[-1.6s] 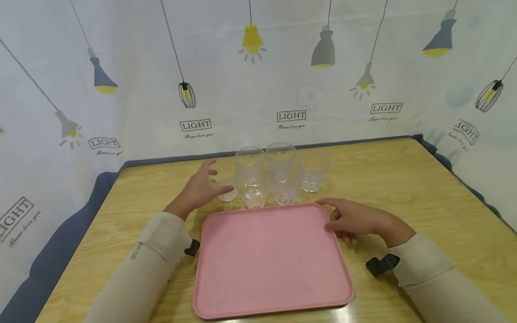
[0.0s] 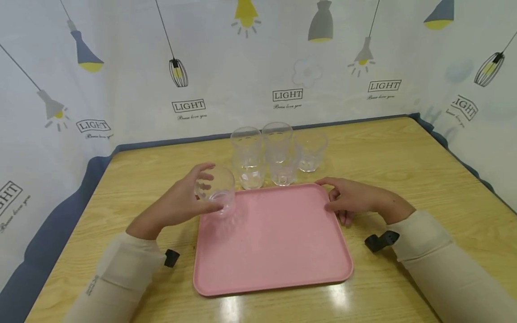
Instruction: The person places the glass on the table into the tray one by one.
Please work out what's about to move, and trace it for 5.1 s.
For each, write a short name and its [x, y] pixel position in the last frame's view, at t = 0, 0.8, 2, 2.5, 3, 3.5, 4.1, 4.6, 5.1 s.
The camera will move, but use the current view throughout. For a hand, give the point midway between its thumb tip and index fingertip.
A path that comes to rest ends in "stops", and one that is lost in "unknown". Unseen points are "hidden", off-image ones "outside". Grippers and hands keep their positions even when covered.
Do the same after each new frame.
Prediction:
clear faceted glass: [217, 191] [220, 196] [227, 201] stops
clear faceted glass: [250, 170] [250, 170] [250, 170] [250, 170] [251, 170] [250, 170] [249, 170] [245, 160] [247, 159]
left hand: [223, 183] [225, 188] [244, 161] [248, 161] [248, 161] [248, 162] [248, 164] [244, 154] [247, 154]

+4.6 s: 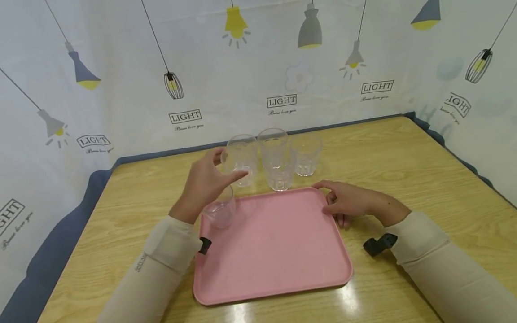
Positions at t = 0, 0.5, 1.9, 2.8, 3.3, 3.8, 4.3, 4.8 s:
clear faceted glass: [240, 166] [241, 165] [231, 223] [219, 247] stops
left hand: [239, 160] [241, 161] [227, 218] [215, 236] [214, 237] [212, 231] [179, 188] [199, 178]

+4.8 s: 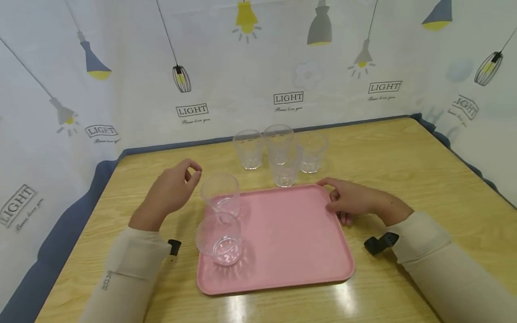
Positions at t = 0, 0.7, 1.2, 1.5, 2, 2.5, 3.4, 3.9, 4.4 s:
left hand: [205, 172] [216, 202] [216, 208] [217, 206] [216, 207] [217, 207] [218, 205] [217, 207] [215, 210]
right hand: [317, 193] [317, 193] [317, 194] [316, 194] [316, 192] [319, 184] [313, 142] stops

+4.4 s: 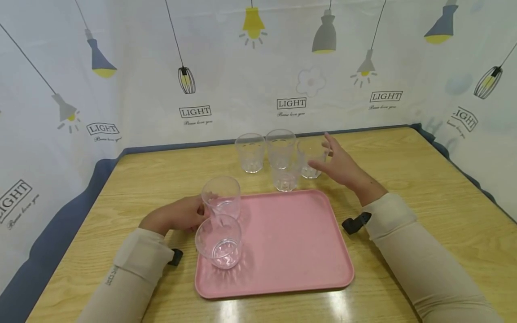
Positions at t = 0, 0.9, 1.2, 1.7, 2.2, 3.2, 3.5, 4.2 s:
clear faceted glass: [312, 158] [316, 159] [317, 160] [321, 163] [327, 157] [312, 151] [303, 160] [288, 172]
right hand: [315, 146] [316, 147] [315, 151] [319, 150] [324, 145] [308, 143] [298, 152] [285, 165]

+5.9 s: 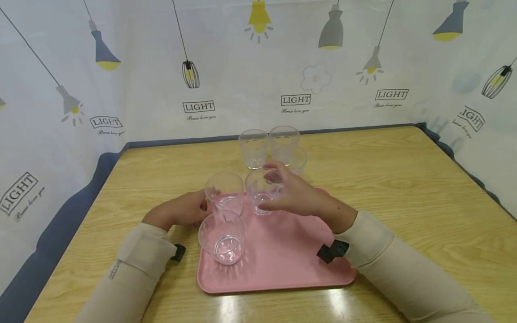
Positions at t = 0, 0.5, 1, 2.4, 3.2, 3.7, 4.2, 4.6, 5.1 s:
right hand: [261, 184] [261, 185] [262, 182] [292, 157] [294, 155] [294, 157] [292, 159] [293, 160] [295, 156]

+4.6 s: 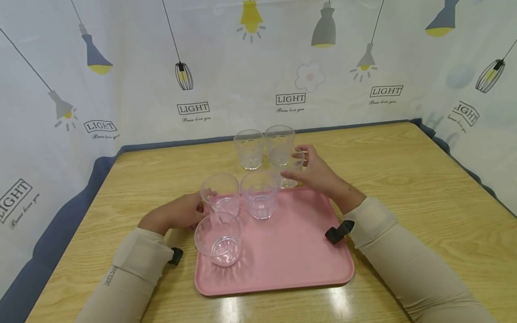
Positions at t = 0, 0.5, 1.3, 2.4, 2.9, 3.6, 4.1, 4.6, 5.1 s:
clear faceted glass: [286, 168] [290, 164] [295, 162] [299, 186] [286, 204] [273, 226] [268, 232] stops
right hand: [288, 159] [290, 156] [294, 153] [290, 177] [278, 197] [264, 219] [261, 228] stops

